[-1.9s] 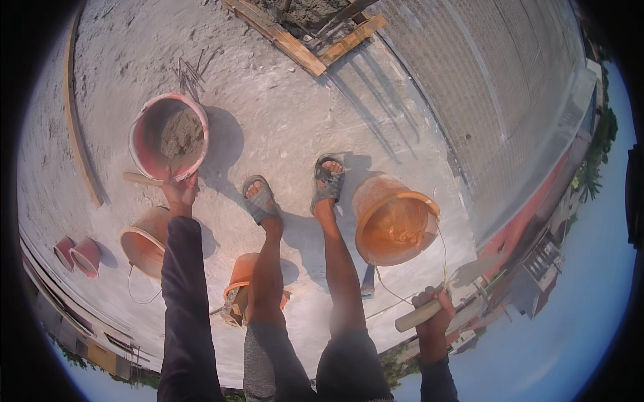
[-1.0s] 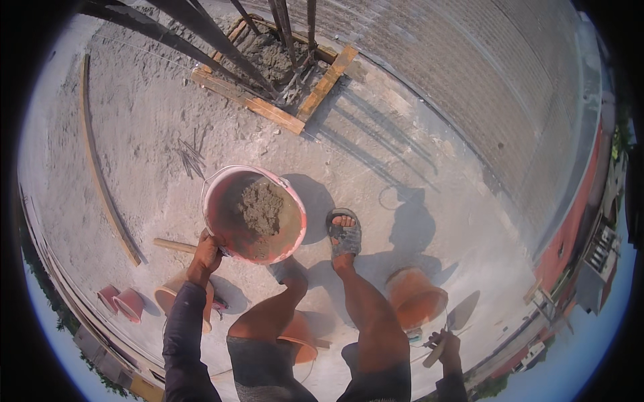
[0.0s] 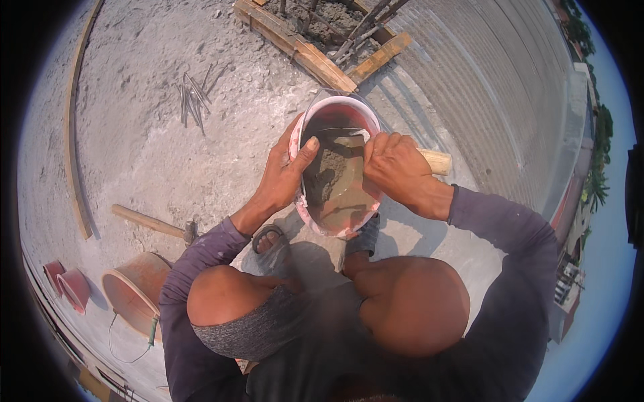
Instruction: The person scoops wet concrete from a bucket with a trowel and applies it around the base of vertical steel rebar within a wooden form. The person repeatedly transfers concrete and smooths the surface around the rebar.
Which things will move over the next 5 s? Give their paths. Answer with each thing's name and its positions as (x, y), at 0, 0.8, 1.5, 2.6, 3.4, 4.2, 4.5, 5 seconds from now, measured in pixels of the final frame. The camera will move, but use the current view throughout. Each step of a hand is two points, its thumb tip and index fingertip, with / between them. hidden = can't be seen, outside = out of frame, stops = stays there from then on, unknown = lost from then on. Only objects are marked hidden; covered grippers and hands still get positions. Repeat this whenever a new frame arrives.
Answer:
pink bucket with wet concrete: (336, 168) (356, 168) (344, 159) (358, 167) (339, 159) (317, 168) (313, 170) (318, 165)
trowel with wooden handle: (364, 139) (396, 106) (379, 130) (384, 185) (432, 171) (436, 38) (399, 30) (451, 73)
left hand: (314, 141)/(309, 116) (354, 132)/(344, 110) (313, 131)/(309, 113) (350, 133)/(334, 108) (293, 133)/(298, 125) (256, 155)/(262, 153) (251, 159)/(253, 167) (261, 20)/(256, 15)
right hand: (385, 160)/(388, 147) (415, 130)/(420, 129) (400, 153)/(405, 145) (396, 202)/(408, 189) (444, 191)/(456, 183) (452, 54)/(450, 49) (414, 50)/(416, 44) (445, 76)/(439, 78)

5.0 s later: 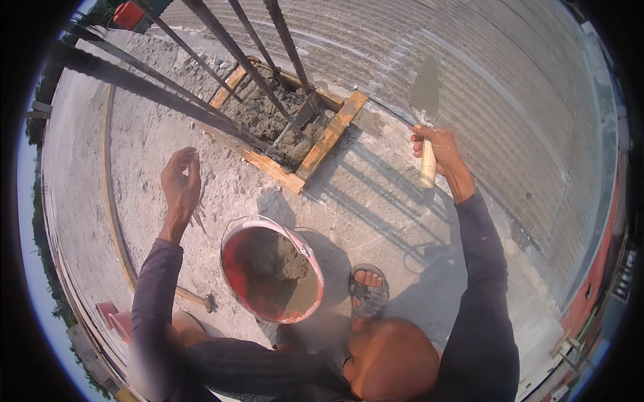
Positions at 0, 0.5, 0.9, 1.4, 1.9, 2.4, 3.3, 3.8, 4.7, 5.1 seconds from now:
pink bucket with wet concrete: (272, 271) (272, 271) (272, 271) (272, 271) (272, 271) (272, 271) (297, 270) (312, 271) (291, 267) (272, 240)
trowel with wooden handle: (424, 119) (390, 93) (388, 88) (391, 91) (397, 89) (395, 87) (316, 210) (355, 289) (330, 304) (321, 276)
left hand: (195, 156)/(193, 150) (331, 199)/(335, 196) (343, 142)/(349, 142) (182, 132)/(186, 131) (203, 119)/(205, 114) (203, 120)/(204, 115) (263, 247)/(267, 230) (290, 248)/(290, 228) (251, 255)/(255, 239) (229, 233)/(234, 222)
right hand: (414, 127)/(413, 130) (382, 91)/(378, 94) (378, 88)/(377, 93) (382, 90)/(379, 94) (389, 89)/(387, 92) (386, 87)/(385, 91) (358, 236)/(350, 225) (371, 305)/(376, 301) (331, 319)/(336, 309) (321, 289)/(331, 298)

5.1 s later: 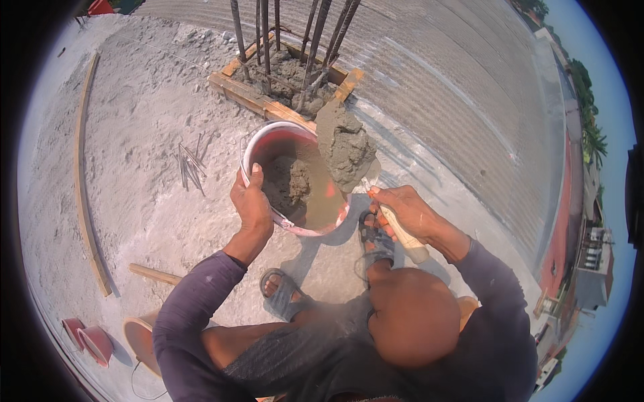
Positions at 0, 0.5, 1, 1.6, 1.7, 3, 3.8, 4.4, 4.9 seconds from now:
pink bucket with wet concrete: (296, 179) (289, 184) (275, 193) stops
trowel with wooden handle: (366, 185) (353, 118) (366, 67) (371, 56) (372, 58) (345, 80) (347, 88) (384, 119) (343, 103)
left hand: (259, 166)/(259, 160) (245, 174)/(250, 172) (242, 165)/(232, 153) (333, 115)/(334, 112) (333, 114)/(333, 110) (338, 110)/(339, 107) (334, 115)/(338, 112) (335, 117)/(340, 115) (361, 149)/(361, 143)
right hand: (372, 192)/(373, 211) (335, 121)/(336, 129) (396, 80)/(388, 75) (393, 76)/(389, 75) (391, 75)/(389, 75) (372, 95)/(372, 96) (357, 110)/(360, 104) (392, 134)/(394, 128) (338, 130)/(349, 123)

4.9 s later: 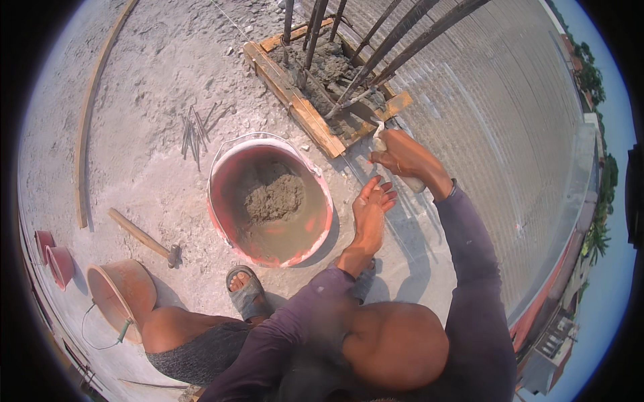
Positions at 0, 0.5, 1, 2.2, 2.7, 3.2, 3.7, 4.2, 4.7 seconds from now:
pink bucket with wet concrete: (270, 202) (270, 202) (270, 202) (270, 202) (270, 202) (270, 202) (304, 215) (320, 217) (319, 224)
trowel with wooden handle: (378, 128) (376, 124) (369, 192) (314, 98) (310, 89) (337, 105) (359, 169) (336, 246) (331, 240)
left hand: (377, 186)/(380, 177) (357, 189)/(351, 179) (244, 60)/(238, 56) (262, 55)/(257, 43) (261, 53)/(257, 42) (256, 52)/(245, 44) (277, 192)/(286, 167) (298, 195)/(308, 175) (294, 213)/(305, 171)
right hand: (362, 157)/(376, 152) (371, 154)/(379, 154) (359, 212)/(376, 212) (295, 116)/(317, 133) (291, 105)/(316, 118) (314, 133)/(341, 139) (384, 217)/(385, 204) (346, 268)/(354, 265) (338, 258)/(346, 253)

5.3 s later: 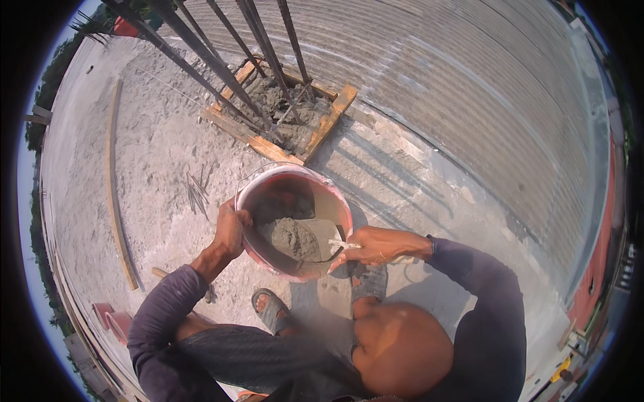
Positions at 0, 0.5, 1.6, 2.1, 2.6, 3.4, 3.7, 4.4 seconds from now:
pink bucket with wet concrete: (294, 221) (285, 223) (295, 219) (296, 216) (317, 220) (320, 229) (306, 230) (269, 231)
trowel with wooden handle: (338, 243) (389, 151) (323, 88) (325, 91) (353, 167) (351, 200) (327, 257) (384, 178)
left hand: (246, 219)/(255, 197) (239, 219)/(247, 201) (252, 217)/(260, 192) (256, 214)/(264, 187) (292, 212)/(301, 180) (297, 221)/(307, 185) (275, 230)/(280, 193) (221, 219)/(213, 195)
right hand: (344, 256)/(343, 262) (394, 159)/(401, 176) (324, 111)/(325, 114) (332, 103)/(336, 104) (375, 205)/(375, 192) (366, 229)/(368, 223) (336, 269)/(343, 269) (391, 188)/(396, 203)

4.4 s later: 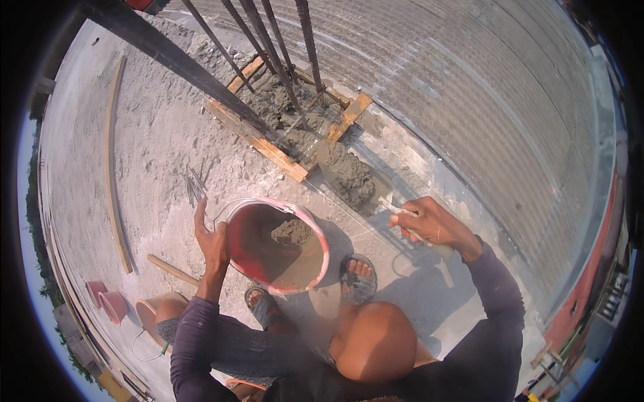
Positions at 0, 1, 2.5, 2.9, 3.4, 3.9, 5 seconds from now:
trowel with wooden handle: (387, 204) (338, 90) (359, 80) (365, 91) (349, 84) (341, 82) (304, 223)
left hand: (220, 224)/(213, 199) (331, 139)/(340, 133) (332, 140)/(338, 134) (333, 137)/(338, 134) (333, 136)/(337, 135) (334, 137)/(337, 136) (251, 245)/(252, 207)
right hand: (393, 217)/(396, 229) (340, 124)/(352, 117) (360, 109)/(365, 104) (380, 120)/(378, 106) (368, 106)/(367, 100) (362, 96)/(363, 86) (332, 247)/(321, 224)

